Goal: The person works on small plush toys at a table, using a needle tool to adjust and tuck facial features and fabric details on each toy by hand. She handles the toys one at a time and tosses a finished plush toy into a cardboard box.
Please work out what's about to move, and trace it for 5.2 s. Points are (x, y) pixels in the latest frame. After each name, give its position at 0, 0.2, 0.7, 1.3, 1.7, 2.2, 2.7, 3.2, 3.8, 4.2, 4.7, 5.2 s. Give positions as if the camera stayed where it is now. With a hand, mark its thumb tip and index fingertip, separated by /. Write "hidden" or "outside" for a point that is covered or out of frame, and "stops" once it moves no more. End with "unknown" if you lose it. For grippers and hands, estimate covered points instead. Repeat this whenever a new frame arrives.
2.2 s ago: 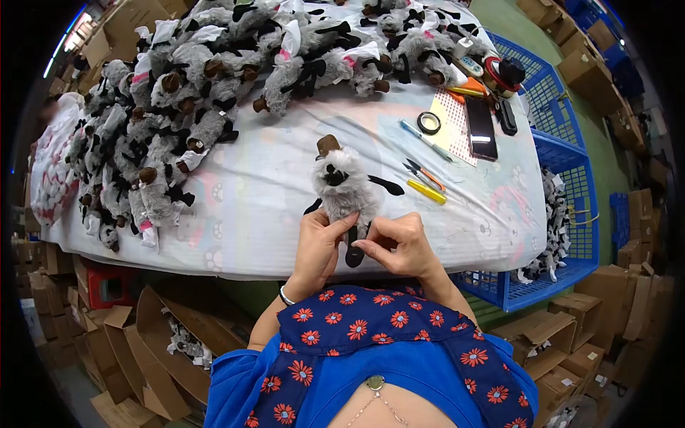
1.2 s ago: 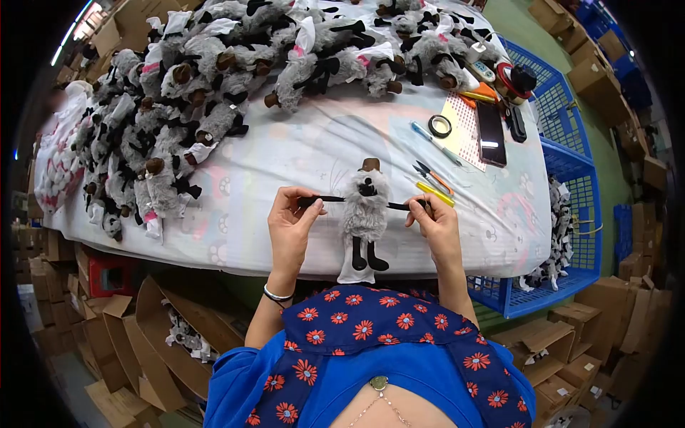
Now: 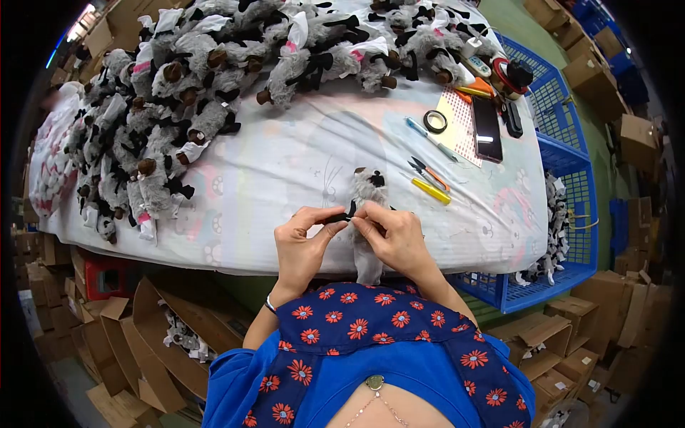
grey plush toy with brown hat: (369, 198) (370, 198) (376, 220) (363, 207) (349, 196) (344, 187) (347, 200) (356, 191) (357, 214) (351, 207) (347, 197) (348, 197)
left hand: (342, 226)/(341, 209) (348, 227)/(346, 210) (335, 213)/(327, 203) (361, 241)/(352, 203) (360, 240)/(357, 213) (355, 210)/(360, 196) (365, 235)/(370, 243) (369, 230)/(359, 232) (373, 242)/(380, 238) (372, 234)/(376, 232) (365, 228)/(366, 225) (365, 228)/(364, 227)
right hand: (359, 220)/(363, 222) (356, 219)/(355, 225) (395, 215)/(389, 218) (386, 223)/(385, 226) (374, 215)/(364, 221) (363, 224)/(364, 219) (364, 215)/(367, 203) (371, 222)/(375, 218) (371, 199)/(372, 206) (365, 204)/(368, 208) (374, 217)/(377, 217) (376, 217)/(379, 217)

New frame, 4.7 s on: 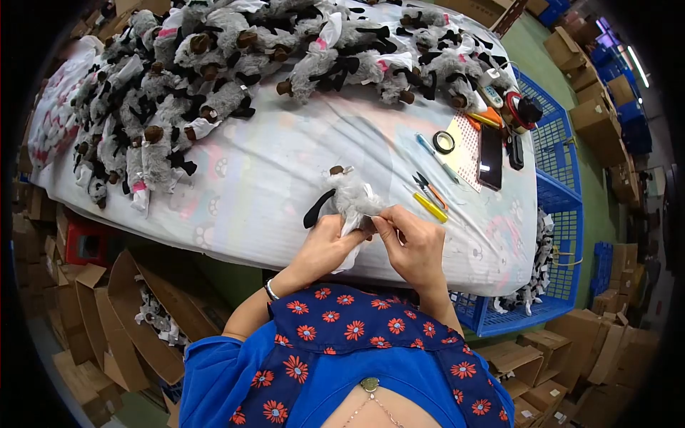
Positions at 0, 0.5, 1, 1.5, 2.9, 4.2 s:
needle tool: (381, 220) (385, 222) (385, 221) (450, 222) hidden hidden
left hand: (367, 232)/(367, 230) (367, 233)/(365, 232) (366, 234)/(364, 234) (365, 234)/(366, 231) (360, 223)/(357, 220) (366, 224)/(367, 223)
right hand: (380, 223)/(382, 224) (381, 223)/(384, 224) (382, 222)/(386, 226) (464, 221)/(457, 216) (428, 198)/(431, 192) (393, 212)/(393, 205)

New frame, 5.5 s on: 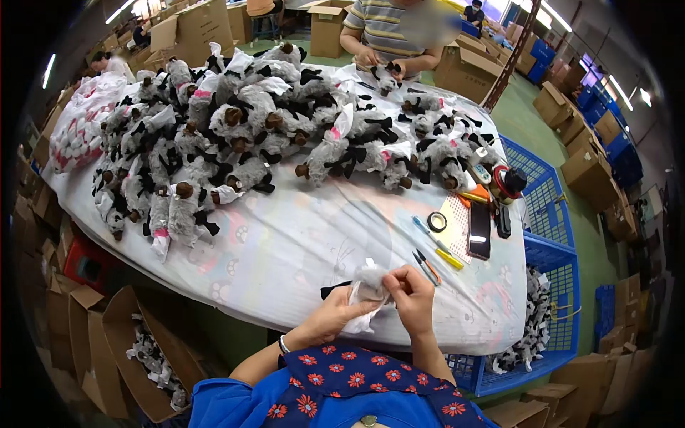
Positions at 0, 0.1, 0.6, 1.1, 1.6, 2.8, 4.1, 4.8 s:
grey plush toy with brown hat: (369, 285) (371, 282) (368, 274) (372, 272) (371, 277) (340, 237) (359, 265) (536, 259)
needle tool: hidden hidden (404, 268) (409, 281) hidden hidden hidden (500, 295)
left hand: (377, 306)/(381, 298) (379, 303)/(383, 295) (374, 290)/(378, 288) (379, 287)/(382, 286) (374, 294)/(377, 293) (345, 261)/(351, 257) (355, 269)/(364, 268) (378, 293)/(385, 293)
right hand: (383, 280)/(387, 284) (386, 274)/(386, 280) (385, 269)/(387, 273) (391, 280)/(393, 279) (392, 284)/(394, 283) (363, 294)/(359, 305) (362, 305)/(362, 294) (533, 291)/(529, 284)

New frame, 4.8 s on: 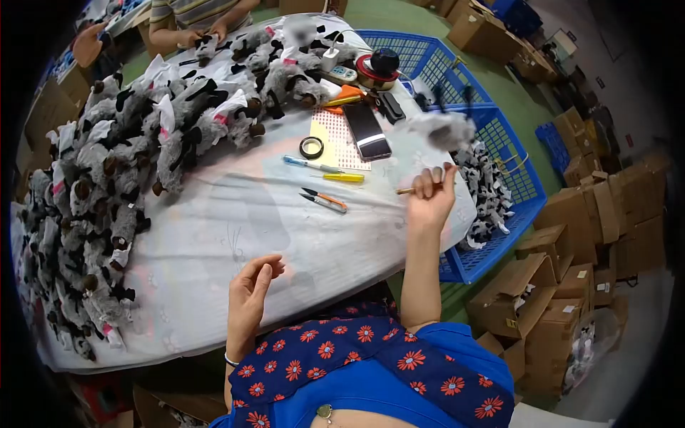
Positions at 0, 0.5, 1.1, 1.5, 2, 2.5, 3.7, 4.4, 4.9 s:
grey plush toy with brown hat: (124, 223) (124, 223) (175, 222) (247, 270) (257, 267) (253, 262) (262, 252) (256, 256) (249, 253)
needle tool: (417, 189) (288, 255) (284, 273) hidden hidden hidden (289, 259) hidden hidden
left hand: (269, 267)/(280, 261) (215, 258)/(221, 252) (174, 231)/(176, 228) (220, 262)/(240, 273) (254, 279)/(226, 244) (257, 269)/(241, 230) (277, 278)/(273, 256) (265, 267)/(272, 261) (236, 252)/(256, 248)
right hand: (457, 168)/(447, 163) (280, 257)/(284, 263) (276, 276)/(273, 269) (270, 268)/(260, 253) (270, 280)/(272, 273) (269, 257)/(273, 257) (275, 222)/(280, 234) (263, 246)/(273, 245) (268, 269)/(271, 262)

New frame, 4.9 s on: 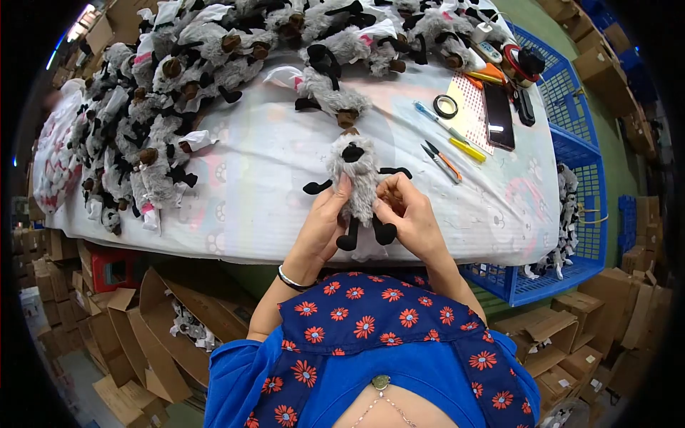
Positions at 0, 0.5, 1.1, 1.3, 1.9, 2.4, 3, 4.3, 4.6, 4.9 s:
grey plush toy with brown hat: (358, 182) (367, 190) (362, 195) (368, 201) (369, 214) (359, 223) (358, 221) (368, 223) (373, 225) (369, 240)
needle tool: hidden (402, 184) (398, 177) (396, 176) (390, 174) (373, 191) (373, 193) (394, 201) (391, 201) (400, 218)
left hand: (347, 175)/(367, 180) (375, 213)/(378, 196) (367, 192)/(363, 160) (369, 187)/(367, 167) (361, 182)/(363, 179) (367, 206)/(364, 189) (355, 198)/(353, 185) (369, 217)/(359, 182) (370, 211)/(366, 188) (360, 206)/(358, 204)
right hand: (372, 207)/(378, 201) (382, 185)/(388, 193) (378, 177)/(384, 191) (378, 176)/(385, 191) (376, 176)/(381, 190) (367, 193)/(376, 200) (364, 194)/(373, 199) (395, 200)/(397, 199) (393, 202)/(396, 202) (383, 213)/(388, 212)

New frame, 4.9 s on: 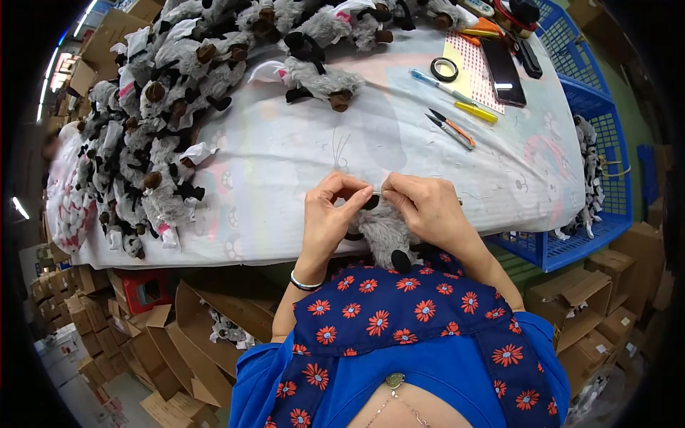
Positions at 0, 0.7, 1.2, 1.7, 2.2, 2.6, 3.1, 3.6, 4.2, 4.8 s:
grey plush toy with brown hat: (382, 226) (382, 232) (381, 238) (384, 218) (374, 204) (371, 200) (371, 200) (361, 193) (313, 228) (238, 345)
needle tool: (412, 197) (414, 207) (442, 196) (407, 191) hidden hidden hidden hidden hidden hidden
left hand: (367, 191)/(366, 189) (372, 196)/(370, 201) (374, 201)/(372, 207) (378, 192)/(376, 173) (380, 193)/(367, 159) (380, 192)/(367, 160) (375, 191)/(365, 163) (366, 185)/(359, 154) (301, 203)/(302, 190) (228, 351)/(222, 347)
right hand: (393, 195)/(397, 193) (395, 210)/(398, 208) (394, 216)/(393, 216) (397, 198)/(396, 198) (478, 88)/(471, 80) (477, 79)/(469, 71) (474, 78)/(467, 71) (394, 167)/(363, 161) (374, 188)/(344, 175) (331, 205)/(320, 200)

